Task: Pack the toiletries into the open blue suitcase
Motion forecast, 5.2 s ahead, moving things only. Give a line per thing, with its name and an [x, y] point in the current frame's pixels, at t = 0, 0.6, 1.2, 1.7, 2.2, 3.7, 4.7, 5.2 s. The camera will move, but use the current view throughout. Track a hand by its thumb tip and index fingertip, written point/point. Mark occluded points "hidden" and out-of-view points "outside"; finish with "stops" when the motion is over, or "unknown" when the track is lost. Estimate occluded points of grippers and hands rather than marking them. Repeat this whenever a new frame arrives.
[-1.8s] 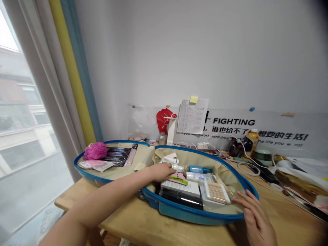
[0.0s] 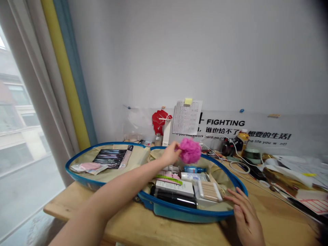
pink mesh bath pouf: [190, 150] [209, 170] stops
round pink sponge in clear wrapper: [90, 166] [90, 166] [81, 165] [101, 161] hidden [167, 191] stops
white wipes packet: [94, 169] [94, 169] [94, 169] [94, 169] [94, 169] [86, 167] [102, 156] [136, 145]
left hand: [179, 150]/[179, 148] [200, 171]/[203, 161] [99, 169]/[102, 163] [106, 154]/[109, 154] [166, 178]/[171, 171] [112, 167]/[110, 162] [101, 155]/[102, 156] [132, 139]/[135, 142]

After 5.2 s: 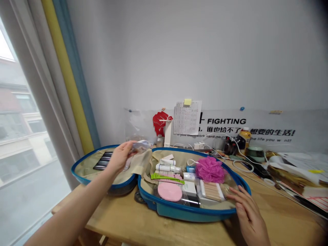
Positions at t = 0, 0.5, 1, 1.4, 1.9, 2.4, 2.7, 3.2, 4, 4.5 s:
white wipes packet: [137, 147] [192, 174] [191, 178] stops
pack of dark toothbrushes: [105, 161] [105, 161] [105, 161] [116, 160] [119, 157] [132, 155] [161, 165] [169, 175] [166, 177] [166, 177]
open blue suitcase: [154, 178] [154, 178] [154, 178] [154, 178] [154, 178] [154, 178] [154, 178] [154, 178] [154, 177] [165, 179]
left hand: [133, 142]/[136, 144] [193, 167]/[194, 171] [183, 169]/[186, 170] [117, 169]/[122, 157] [112, 167]/[117, 158] [120, 159]/[130, 153] [145, 163]/[154, 162] [158, 171]/[166, 173] [143, 193]/[144, 177] [162, 201]/[160, 181]
right hand: [237, 204]/[227, 197] [237, 204]/[227, 197] [236, 204]/[227, 197] [236, 204]/[227, 197] [237, 205]/[227, 197] [237, 205]/[227, 197] [236, 204]/[227, 197] [236, 204]/[227, 197] [237, 205]/[229, 200] [263, 208]/[257, 206]

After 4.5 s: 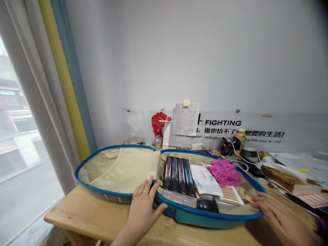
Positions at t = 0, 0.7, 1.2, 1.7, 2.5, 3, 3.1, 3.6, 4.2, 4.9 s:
white wipes packet: [206, 180] [206, 180] [206, 180] [206, 180] [206, 180] [206, 180] [206, 180] [241, 183] [232, 176] [132, 181]
pack of dark toothbrushes: [179, 180] [214, 183] [214, 182] [220, 169] [143, 168] [140, 167] stops
open blue suitcase: [165, 180] [198, 186] [195, 183] stops
left hand: [163, 203]/[160, 183] [185, 210]/[185, 191] [125, 194]/[129, 183] [126, 199]/[128, 185] [126, 199]/[128, 186] [125, 199]/[128, 186] [125, 199]/[128, 186] [125, 200]/[128, 186] [126, 200]/[128, 187] [125, 198]/[120, 183]
right hand: [260, 207]/[253, 205] [218, 181]/[223, 179] [218, 176]/[221, 172] [224, 162]/[223, 151] [141, 162]/[140, 157] [140, 164]/[140, 159] [145, 161]/[146, 156] [227, 168]/[231, 166] [228, 174]/[231, 172] [133, 189]/[132, 176]

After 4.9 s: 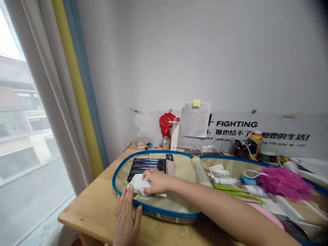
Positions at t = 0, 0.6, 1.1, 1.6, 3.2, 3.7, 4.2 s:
pink mesh bath pouf: [284, 183] [284, 183] [284, 184] [195, 149] [128, 170] stops
round pink sponge in clear wrapper: [269, 216] [269, 216] [269, 216] [269, 216] hidden [255, 212] [207, 174]
right hand: [145, 193]/[143, 179] [161, 173]/[161, 168] [250, 167]/[247, 156] [196, 148]/[197, 140] unknown

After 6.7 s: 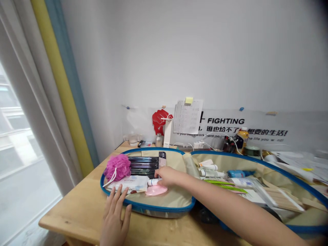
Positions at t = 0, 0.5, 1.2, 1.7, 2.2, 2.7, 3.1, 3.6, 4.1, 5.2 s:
green and pink sachet: [218, 182] [218, 182] [214, 181] [206, 161] [158, 180] [160, 184] [163, 184] stops
green and pink sachet: [229, 188] [229, 188] [229, 188] [229, 188] [229, 188] [229, 188] [229, 188] [227, 186] [225, 177] [163, 183]
right hand: [154, 183]/[155, 179] [199, 162]/[200, 161] [217, 184]/[220, 183] [210, 166]/[211, 166] [164, 184]/[159, 179] [166, 188]/[163, 183] [202, 169]/[203, 168] [218, 184]/[221, 183] [218, 178]/[225, 182] [176, 177]/[169, 173]

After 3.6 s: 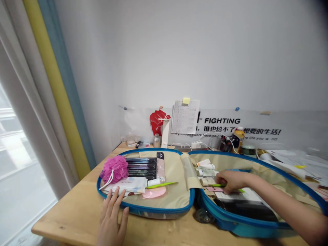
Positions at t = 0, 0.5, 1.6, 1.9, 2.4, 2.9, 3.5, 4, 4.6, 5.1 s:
green and pink sachet: [224, 186] [222, 177] [161, 184] stops
green and pink sachet: [223, 190] [223, 190] [224, 189] [225, 188] [220, 188] [223, 188] [190, 168] [157, 190] [162, 187] [162, 187]
right hand: [215, 183]/[218, 183] [215, 177]/[222, 181] [174, 177]/[167, 173] [224, 186]/[215, 182] [231, 195]/[227, 190] [228, 194]/[229, 192] [196, 169]/[189, 169] [164, 191]/[156, 191] [216, 182]/[214, 179] [215, 182]/[215, 180]

